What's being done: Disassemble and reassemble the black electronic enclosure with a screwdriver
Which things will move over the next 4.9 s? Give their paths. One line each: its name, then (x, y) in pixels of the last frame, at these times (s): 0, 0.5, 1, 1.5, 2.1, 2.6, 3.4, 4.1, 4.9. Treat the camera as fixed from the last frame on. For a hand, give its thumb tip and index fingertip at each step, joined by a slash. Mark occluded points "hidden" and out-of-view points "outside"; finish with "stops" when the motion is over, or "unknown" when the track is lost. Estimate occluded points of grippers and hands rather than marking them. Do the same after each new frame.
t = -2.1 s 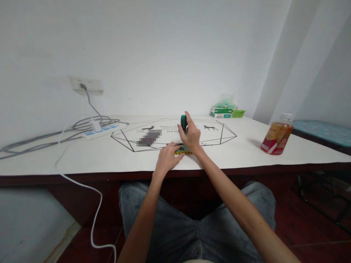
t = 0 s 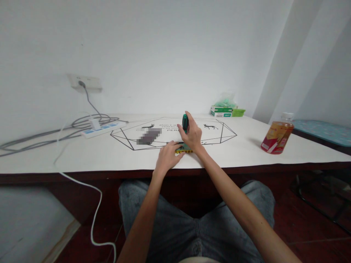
green and black screwdriver: (185, 125) (187, 125) (186, 125) (186, 125) (186, 125) (186, 125) (187, 125) (230, 123) (222, 123)
right hand: (180, 125)/(186, 110) (182, 125)/(188, 110) (181, 125)/(188, 111) (183, 125)/(188, 112) (182, 125)/(187, 112) (182, 126)/(187, 111) (181, 125)/(188, 112) (227, 120)/(234, 115) (219, 122)/(224, 114)

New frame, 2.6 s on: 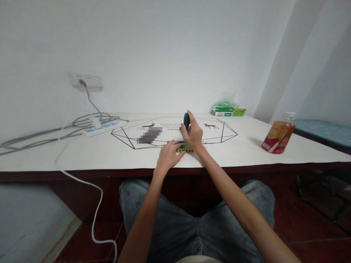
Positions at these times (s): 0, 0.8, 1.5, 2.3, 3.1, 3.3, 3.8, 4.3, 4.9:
green and black screwdriver: (186, 124) (187, 124) (230, 122) (223, 123) (217, 124) (207, 126) (203, 127) stops
left hand: (184, 152)/(184, 146) (183, 151)/(184, 146) (182, 151)/(185, 147) (182, 151)/(185, 146) (186, 148)/(186, 145) (190, 145)/(189, 141) (187, 143)/(188, 143) stops
right hand: (183, 125)/(187, 110) (182, 124)/(189, 111) (228, 119)/(235, 114) (220, 121)/(225, 114) (215, 119)/(222, 117) (207, 119)/(214, 119) (202, 121)/(210, 120) stops

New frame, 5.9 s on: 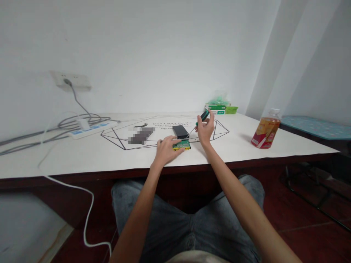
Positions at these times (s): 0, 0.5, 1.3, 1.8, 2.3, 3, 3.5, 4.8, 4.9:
green and black screwdriver: (201, 120) (191, 120) (187, 120) stops
right hand: (199, 115)/(207, 110) (188, 118)/(195, 105) (186, 119)/(189, 106) stops

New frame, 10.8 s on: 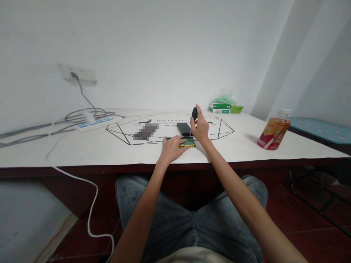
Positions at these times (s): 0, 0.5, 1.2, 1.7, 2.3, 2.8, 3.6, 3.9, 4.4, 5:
green and black screwdriver: (194, 118) (195, 118) (195, 119) (195, 118) (193, 118) (192, 118) (220, 119) (222, 119) (220, 120) (213, 122)
right hand: (192, 118)/(197, 104) (191, 118)/(197, 104) (191, 118)/(197, 104) (192, 118)/(197, 104) (189, 119)/(196, 105) (188, 121)/(194, 105) (217, 118)/(225, 110) (219, 118)/(227, 110) (218, 119)/(225, 110) (211, 117)/(220, 113)

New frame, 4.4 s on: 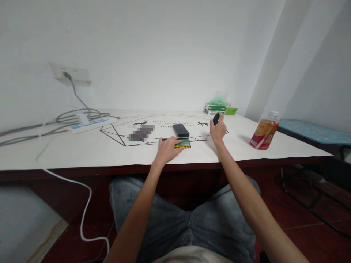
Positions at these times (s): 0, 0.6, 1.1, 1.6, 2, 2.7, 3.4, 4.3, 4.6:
green and black screwdriver: (214, 121) (208, 123) (193, 126) (194, 125) (194, 125) (179, 117) (171, 119) (168, 119) (168, 119)
left hand: (184, 147)/(185, 142) (185, 145)/(184, 141) (179, 141)/(181, 141) (179, 141)/(181, 143) (178, 141)/(181, 144) (173, 148)/(169, 143) stops
right hand: (212, 120)/(219, 112) (205, 119)/(214, 115) (191, 120)/(200, 118) (192, 120)/(201, 117) (192, 120)/(202, 115) (176, 115)/(184, 105) (166, 119)/(170, 107) (165, 118)/(165, 107) (165, 116)/(164, 107)

